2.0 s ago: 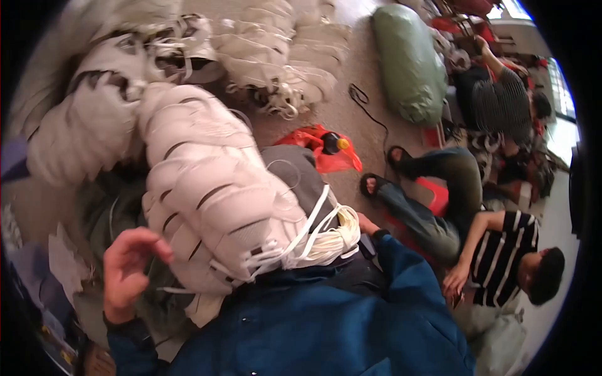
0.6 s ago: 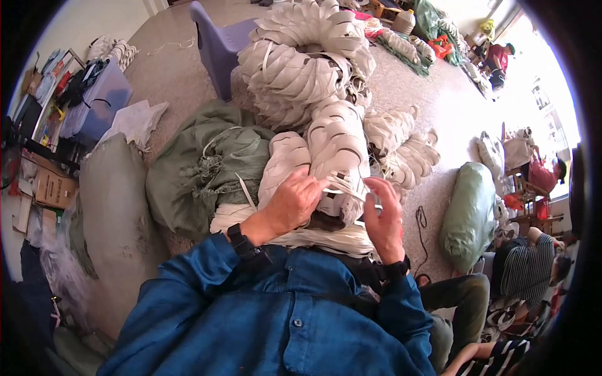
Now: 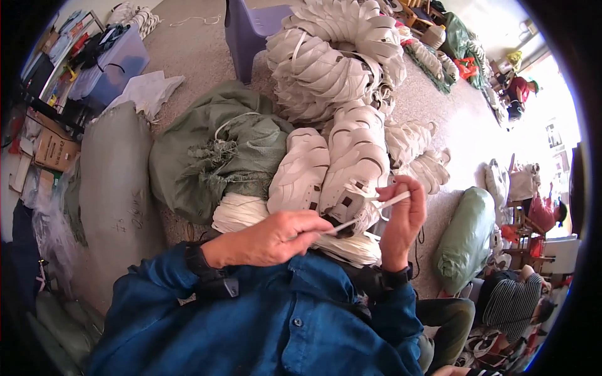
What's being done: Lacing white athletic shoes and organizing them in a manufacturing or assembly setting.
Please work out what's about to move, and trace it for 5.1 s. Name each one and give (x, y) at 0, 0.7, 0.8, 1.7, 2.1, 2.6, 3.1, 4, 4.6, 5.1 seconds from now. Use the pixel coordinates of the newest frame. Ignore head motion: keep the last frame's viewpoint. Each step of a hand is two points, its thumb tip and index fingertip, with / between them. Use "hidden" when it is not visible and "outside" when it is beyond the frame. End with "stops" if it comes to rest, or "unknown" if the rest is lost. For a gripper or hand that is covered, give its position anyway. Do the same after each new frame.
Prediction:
flat white shoelace: (369, 202) (377, 198) (379, 198) (390, 171) (389, 165) (366, 149) (333, 166) (313, 184) (352, 201) (355, 200)
left hand: (313, 234)/(325, 222) (303, 191)/(311, 193) (310, 193)/(317, 193) (331, 187)/(330, 185) (333, 186)/(330, 183) (331, 186)/(329, 184) (338, 202)/(330, 192) (327, 198)/(325, 192) (330, 199)/(325, 189) (326, 189)/(330, 179)
right hand: (400, 187)/(395, 177) (465, 208)/(465, 196) (474, 207)/(474, 195) (469, 150)/(462, 133) (460, 136)/(450, 116) (409, 116)/(395, 99) (339, 142)/(319, 115) (340, 199)/(343, 191) (396, 252)/(399, 253) (380, 233)/(381, 227)

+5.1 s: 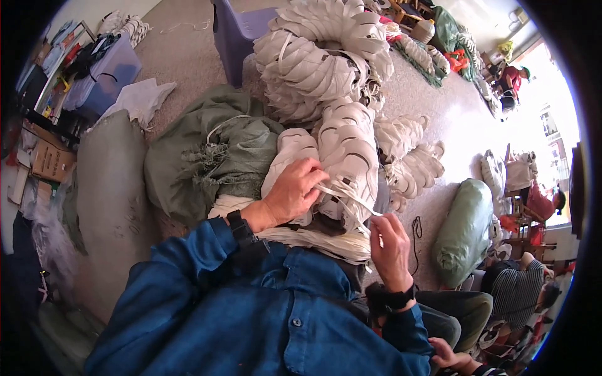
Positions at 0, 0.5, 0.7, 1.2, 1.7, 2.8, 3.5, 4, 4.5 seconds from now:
white athletic shoe upper: (346, 188) (345, 181) (348, 182) (352, 188) (349, 184) (358, 178) (351, 180) stops
left hand: (318, 186)/(321, 176) (321, 193)/(318, 189) (324, 193)/(322, 186) (321, 207)/(323, 187) (308, 202)/(305, 189) (330, 191)/(328, 181) (319, 178)/(316, 173) (320, 186)/(316, 178) (329, 220)/(355, 198)
right hand: (375, 228)/(375, 222) (354, 220)/(359, 218) (369, 250)/(376, 249) (357, 217)/(361, 215) (350, 219)/(352, 213) (347, 216)/(360, 204) (342, 213)/(362, 193) (359, 204)/(356, 216) (358, 207)/(360, 203)

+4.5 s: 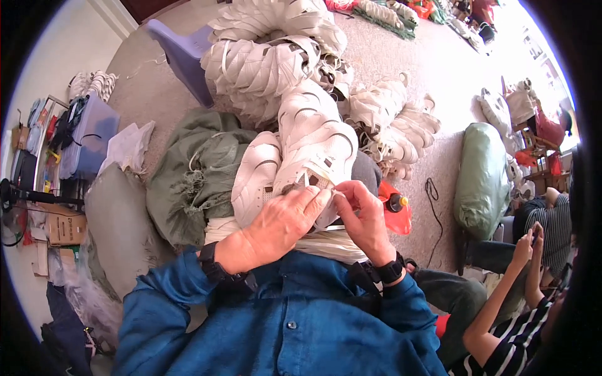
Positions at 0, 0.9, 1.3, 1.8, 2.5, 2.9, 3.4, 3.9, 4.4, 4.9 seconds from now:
flat white shoelace: (322, 183) (298, 175) (296, 176) (305, 176) (319, 184) (332, 182) (331, 186) (279, 194) (315, 179) (314, 184)
left hand: (307, 219)/(327, 189) (302, 217)/(313, 193) (321, 200)/(327, 191) (326, 194)/(329, 187) (290, 192)/(294, 176) (318, 193)/(324, 179) (312, 202)/(315, 194) (152, 193)/(148, 191) (298, 194)/(300, 168) (290, 201)/(289, 194)
right hand: (337, 197)/(339, 191) (338, 194)/(339, 189) (336, 192)/(342, 192) (331, 213)/(341, 210) (338, 195)/(344, 189) (352, 197)/(355, 195) (329, 208)/(342, 193) (333, 207)/(343, 183) (338, 213)/(344, 193) (372, 204)/(372, 193)

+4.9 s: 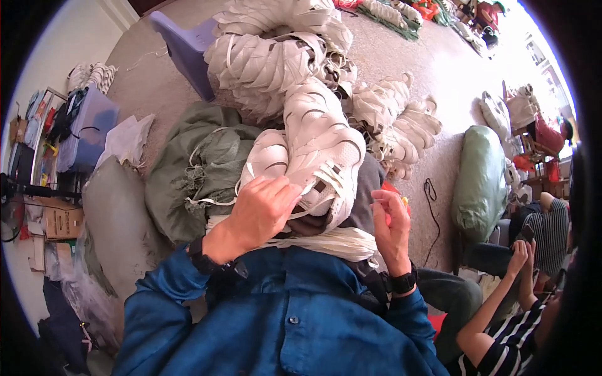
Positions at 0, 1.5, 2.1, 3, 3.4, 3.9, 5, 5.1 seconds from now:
flat white shoelace: (322, 183) (379, 209) (355, 205) (334, 187) (336, 188) (348, 198) (335, 190) (335, 190)
left hand: (296, 200)/(296, 193) (301, 200)/(317, 183) (303, 167)/(310, 167) (298, 212)/(303, 210) (316, 216)/(319, 201) (321, 207)/(326, 195) (322, 203)/(331, 200) (321, 203)/(331, 200)
right hand: (376, 205)/(376, 194) (516, 223)/(513, 219) (478, 206)/(473, 198) (374, 201)/(366, 201) (374, 204)/(371, 208) (403, 224)/(398, 229) (358, 211)/(355, 203) (360, 209)/(358, 201)

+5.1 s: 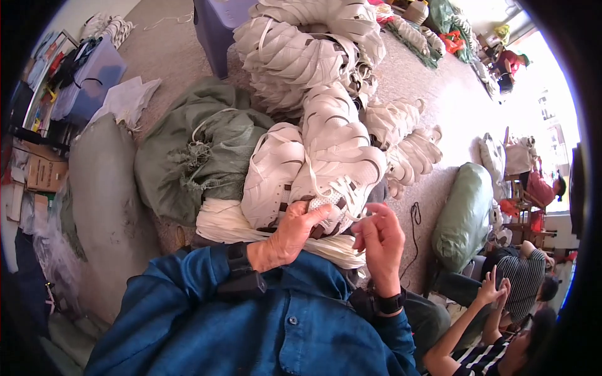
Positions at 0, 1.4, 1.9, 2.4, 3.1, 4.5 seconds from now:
flat white shoelace: (344, 197) (344, 196) (344, 195) (342, 192) (342, 194) (332, 191)
right hand: (365, 221)/(364, 212) (351, 213)/(347, 217) (345, 213)/(346, 212) (347, 213)/(348, 209) (359, 180)/(359, 182) (349, 215)/(351, 212)

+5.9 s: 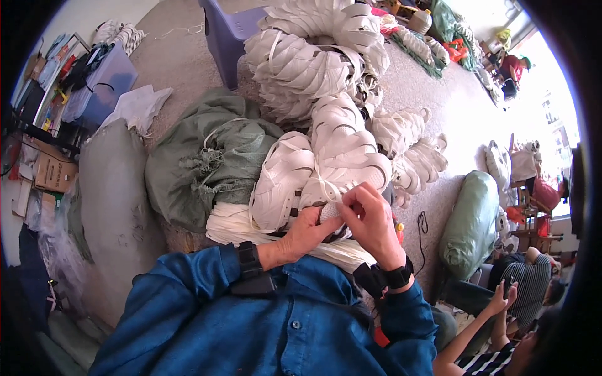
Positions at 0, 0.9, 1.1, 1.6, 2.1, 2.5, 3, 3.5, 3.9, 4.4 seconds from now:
flat white shoelace: (327, 190) (345, 198) (349, 206) (339, 196) (342, 200) (327, 195) (334, 194) (340, 220) (345, 216) (341, 186)
left hand: (341, 217)/(346, 219) (345, 220)/(347, 215) (343, 216)/(346, 219) (340, 214)/(347, 213) (312, 204)/(315, 198) (304, 201)/(311, 195) (318, 201)/(326, 201) (321, 199)/(328, 198) (328, 203)/(333, 203) (345, 213)/(347, 203)
right hand: (343, 208)/(347, 204) (370, 211)/(368, 208) (381, 256)/(382, 258) (354, 208)/(359, 204) (331, 217)/(326, 214) (327, 206)/(326, 200) (334, 216)/(337, 215) (385, 257)/(383, 257) (396, 238)/(392, 240) (360, 196)/(364, 200)

